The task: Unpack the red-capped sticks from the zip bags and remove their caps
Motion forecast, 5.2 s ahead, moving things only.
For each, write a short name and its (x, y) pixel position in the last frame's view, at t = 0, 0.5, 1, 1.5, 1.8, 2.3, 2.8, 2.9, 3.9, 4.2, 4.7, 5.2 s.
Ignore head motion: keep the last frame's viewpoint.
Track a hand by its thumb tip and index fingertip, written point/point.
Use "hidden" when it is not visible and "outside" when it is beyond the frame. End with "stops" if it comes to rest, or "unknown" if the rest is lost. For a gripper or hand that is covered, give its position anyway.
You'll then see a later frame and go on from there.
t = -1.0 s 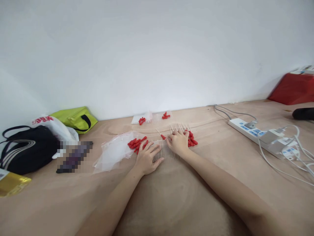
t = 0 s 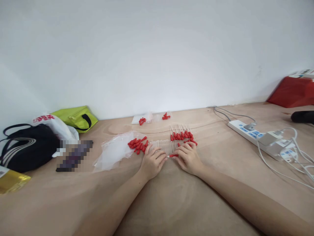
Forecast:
red-capped clear stick: (169, 156) (167, 159) (155, 150) (157, 147) hidden hidden hidden hidden hidden hidden hidden hidden
red-capped clear stick: hidden hidden hidden hidden hidden hidden (174, 131) (173, 132) (168, 156) (168, 158) (158, 153) (158, 143)
left hand: (166, 158)/(168, 156) (164, 159)/(167, 160) (153, 152)/(156, 148) (158, 148)/(164, 144) (166, 157)/(165, 148) (164, 159)/(165, 151) (162, 156)/(163, 146) (160, 154)/(162, 144) (165, 156)/(169, 155) (164, 157)/(168, 157) (159, 153)/(160, 153) (155, 145)/(158, 141)
right hand: (174, 156)/(173, 155) (173, 159)/(174, 161) (184, 146)/(180, 145) (181, 144)/(182, 145) (181, 144)/(181, 145) (174, 136)/(177, 136) (177, 133)/(176, 135) (177, 135)/(176, 136) (172, 156)/(171, 155) (173, 157)/(173, 158) (180, 151)/(179, 152) (186, 141)/(187, 140)

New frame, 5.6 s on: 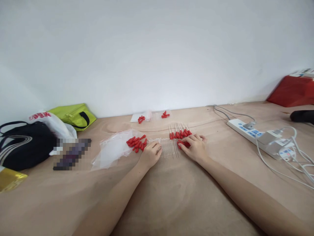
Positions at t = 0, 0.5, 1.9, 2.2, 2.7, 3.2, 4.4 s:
red-capped clear stick: hidden hidden (171, 136) (170, 146) (168, 155) (168, 157) (160, 145)
left hand: (161, 148)/(162, 149) (164, 158)/(165, 147) (163, 158)/(162, 147) (162, 152)/(161, 140) (165, 155)/(167, 155) (164, 155)/(166, 157) (158, 149)/(164, 145)
right hand: (180, 143)/(182, 143) (180, 140)/(181, 141) (172, 137)/(175, 139) (178, 145)/(181, 146) (172, 156)/(171, 154) (173, 157)/(175, 158) (185, 141)/(187, 140)

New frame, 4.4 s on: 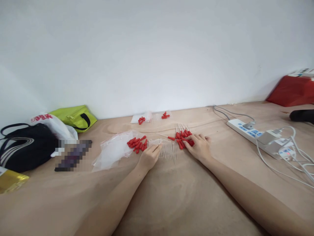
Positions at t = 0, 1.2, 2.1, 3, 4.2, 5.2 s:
red-capped clear stick: (167, 137) (168, 136) (166, 158) (151, 147) hidden hidden
left hand: (159, 150)/(165, 146) (165, 160)/(160, 147) (164, 158)/(165, 159) (151, 150)/(154, 143) (167, 158)/(169, 150) (163, 156)/(164, 148)
right hand: (185, 141)/(187, 141) (171, 135)/(173, 139) (172, 158)/(170, 158) (186, 143)/(182, 140) (185, 138)/(186, 139) (179, 153)/(178, 153)

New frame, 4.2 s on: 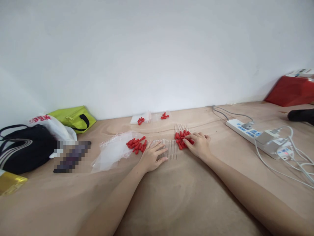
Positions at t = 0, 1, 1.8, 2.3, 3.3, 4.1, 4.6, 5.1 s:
red-capped clear stick: hidden (171, 154) (166, 160) (158, 155) hidden hidden hidden hidden
red-capped clear stick: hidden hidden hidden hidden hidden (192, 133) (188, 129) (164, 154)
left hand: (167, 158)/(168, 150) (162, 157)/(163, 148) (162, 160)/(165, 161) (156, 156)/(158, 155) (164, 159)/(162, 148) (161, 158)/(159, 147) (162, 157)/(158, 144) (161, 155)/(162, 154)
right hand: (185, 139)/(185, 140) (179, 153)/(178, 153) (171, 161)/(171, 161) (178, 153)/(176, 153) (189, 141)/(192, 142) (195, 134)/(195, 138) (192, 131)/(192, 135) (171, 153)/(169, 154)

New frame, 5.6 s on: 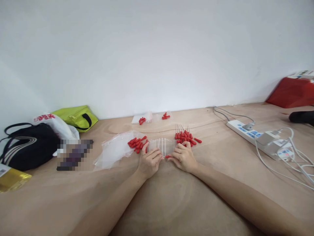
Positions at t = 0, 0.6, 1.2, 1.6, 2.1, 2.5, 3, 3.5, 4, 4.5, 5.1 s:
red-capped clear stick: (164, 157) (155, 150) (157, 147) hidden hidden hidden hidden hidden hidden hidden hidden
red-capped clear stick: hidden hidden hidden hidden hidden (181, 130) (166, 156) (165, 157) (164, 158) (153, 142) hidden
left hand: (163, 157)/(165, 158) (153, 151)/(155, 149) (158, 149)/(158, 145) (156, 162)/(157, 146) (162, 156)/(159, 142) (159, 153)/(155, 139) (162, 155)/(164, 154) (161, 157)/(162, 159) (160, 157)/(162, 159) (148, 149)/(153, 140) (160, 154)/(160, 146)
right hand: (167, 158)/(168, 158) (192, 141)/(187, 137) (194, 139)/(195, 140) (193, 134)/(195, 138) (190, 134)/(194, 139) (184, 132)/(185, 134) (170, 156)/(171, 156) (170, 158)/(170, 157) (172, 158)/(172, 159) (188, 141)/(184, 137) (194, 139)/(196, 141)

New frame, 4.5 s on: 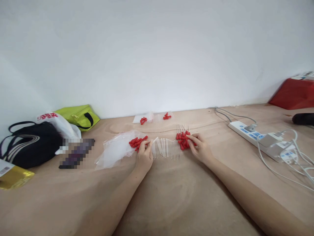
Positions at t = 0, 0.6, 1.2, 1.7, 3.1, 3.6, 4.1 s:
red-capped clear stick: hidden hidden hidden (179, 133) (166, 158) (166, 159) (158, 152)
left hand: (149, 148)/(154, 140) (161, 154)/(161, 146) (164, 159)/(160, 144) (172, 155)/(162, 138) (163, 157)/(166, 158) (163, 158)/(166, 159) (155, 154)/(157, 151)
right hand: (190, 141)/(185, 137) (196, 139)/(197, 142) (187, 132)/(190, 137) (184, 135)/(185, 137) (171, 158)/(172, 159) (173, 159)/(173, 161) (184, 144)/(182, 144)

